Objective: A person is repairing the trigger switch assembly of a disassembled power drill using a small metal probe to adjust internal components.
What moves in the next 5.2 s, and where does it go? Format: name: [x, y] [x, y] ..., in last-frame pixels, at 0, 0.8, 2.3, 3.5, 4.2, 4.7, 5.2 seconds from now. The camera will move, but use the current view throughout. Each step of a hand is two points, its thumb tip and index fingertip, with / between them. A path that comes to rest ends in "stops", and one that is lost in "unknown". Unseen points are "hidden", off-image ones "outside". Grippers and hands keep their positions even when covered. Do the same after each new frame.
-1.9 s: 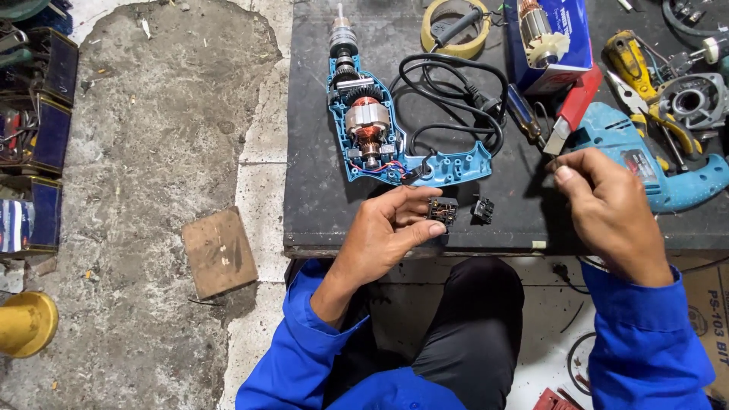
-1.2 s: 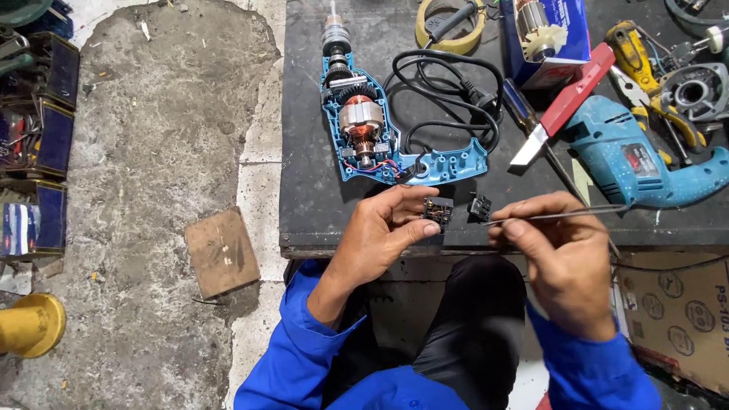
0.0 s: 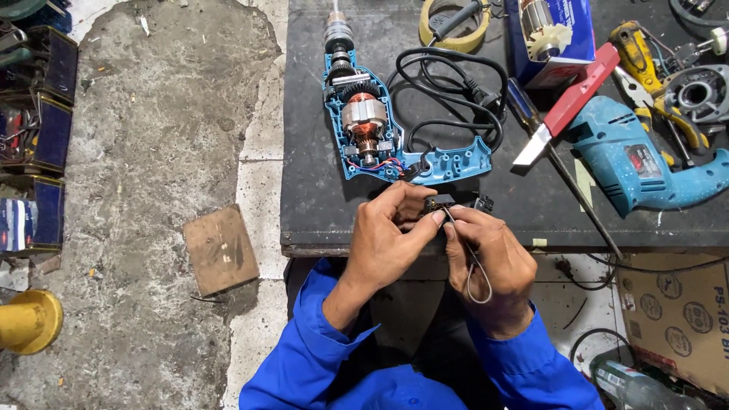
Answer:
thin metal probe with looped end: [469, 255] [469, 259] [483, 264] [446, 272] [445, 271] [455, 268] [529, 246]
right hand: [445, 223]/[453, 229] [451, 229]/[455, 235] [461, 231]/[468, 239] [440, 233]/[436, 236] [437, 232]/[433, 234] [442, 228]/[439, 235] [498, 223]/[499, 225]

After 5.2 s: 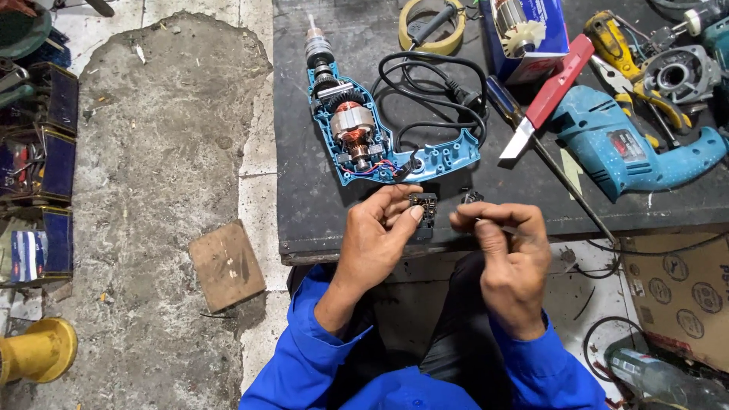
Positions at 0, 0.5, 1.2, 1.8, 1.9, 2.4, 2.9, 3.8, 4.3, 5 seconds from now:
black trigger switch assembly: [423, 210] [423, 207] [463, 316] [422, 210] stops
thin metal probe with looped end: [516, 235] [531, 221] [538, 216] [517, 241] [502, 253] [462, 249] [446, 263] [445, 266] [457, 256] [460, 260]
left hand: [419, 204]/[420, 185] [418, 208]/[417, 189] [454, 324]/[456, 294] [417, 216]/[412, 199] [420, 217]/[413, 200] [417, 216]/[412, 201] [416, 218]/[408, 198] [421, 218]/[415, 202] [422, 219]/[417, 202] [420, 221]/[411, 201]
right hand: [484, 215]/[486, 217] [517, 214]/[496, 213] [501, 210]/[488, 208] [470, 221]/[474, 218] [456, 228]/[459, 225] [438, 238]/[446, 235] [425, 229]/[428, 235] [433, 230]/[433, 232] [437, 228]/[438, 235] [438, 225]/[435, 234]

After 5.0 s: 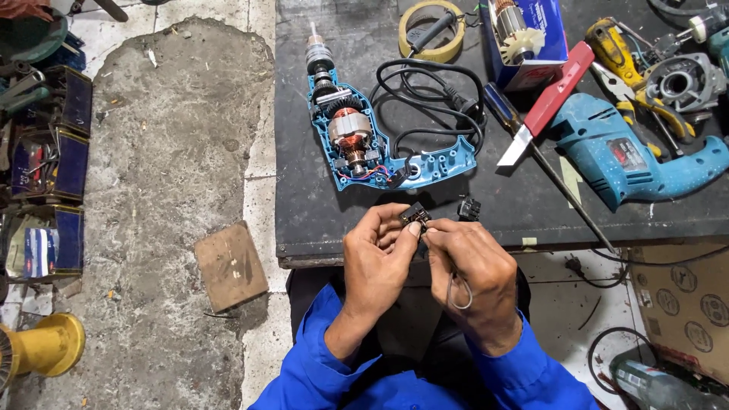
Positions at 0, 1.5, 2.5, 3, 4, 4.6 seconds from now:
black trigger switch assembly: [415, 216] [430, 222] stops
thin metal probe with looped end: [450, 268] [496, 170] stops
left hand: [414, 227]/[407, 207] [429, 222]/[430, 204] [433, 222]/[427, 207] [435, 222]/[429, 210] [430, 225]/[428, 209] [424, 230]/[425, 207]
right hand: [430, 232]/[427, 241] [420, 275]/[452, 189] [418, 250]/[427, 202] stops

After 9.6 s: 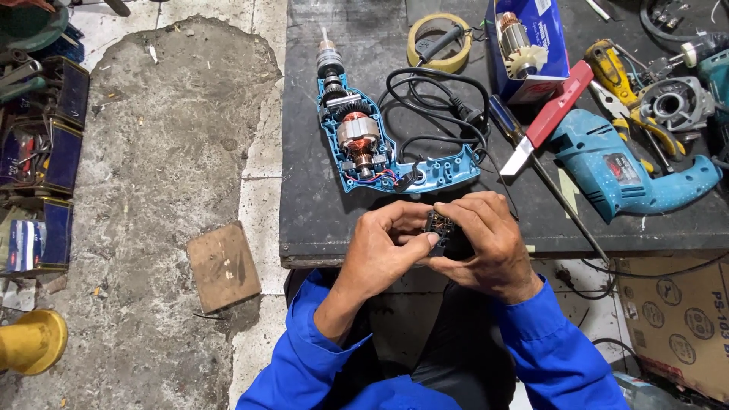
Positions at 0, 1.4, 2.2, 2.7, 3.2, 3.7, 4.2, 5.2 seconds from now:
black trigger switch assembly: [440, 227] [434, 231] [431, 230] [431, 225] [424, 220] [423, 221] [425, 221] [419, 225]
thin metal probe with looped end: [500, 175] [500, 175] [500, 175] [500, 175] [500, 175] [499, 183] [501, 174] [539, 171]
left hand: [432, 237]/[434, 207] [452, 246]/[432, 208] [448, 238]/[432, 203] [437, 230]/[433, 199] [428, 226]/[427, 191] [426, 229]/[424, 194] [432, 232]/[424, 197] [435, 235]/[425, 202]
right hand: [420, 252]/[438, 208] [443, 240]/[438, 210] [446, 233]/[436, 207] [434, 240]/[435, 202] [497, 204]/[505, 189] [509, 184]/[513, 187] [510, 197]/[515, 190] [538, 190]/[543, 196]

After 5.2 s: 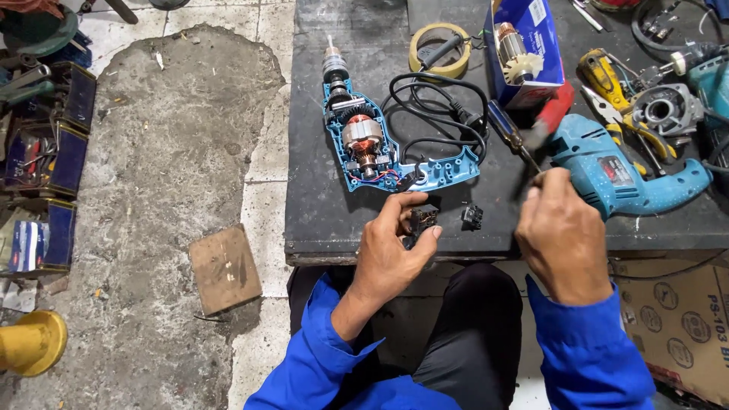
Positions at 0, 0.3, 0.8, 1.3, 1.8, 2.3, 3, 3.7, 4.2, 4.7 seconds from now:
thin metal probe with looped end: [535, 171] [558, 225] [495, 235] [474, 236] [471, 243] [462, 257] [470, 253] [469, 261] [478, 245] [478, 248]
right hand: [535, 188]/[539, 195] [521, 203]/[511, 190] [457, 219]/[457, 213] [436, 217]/[446, 220] [435, 220]/[443, 225] [431, 223]/[438, 229] [437, 222]/[443, 228] [444, 224]/[438, 232] [444, 218]/[445, 227] [443, 221]/[445, 230]

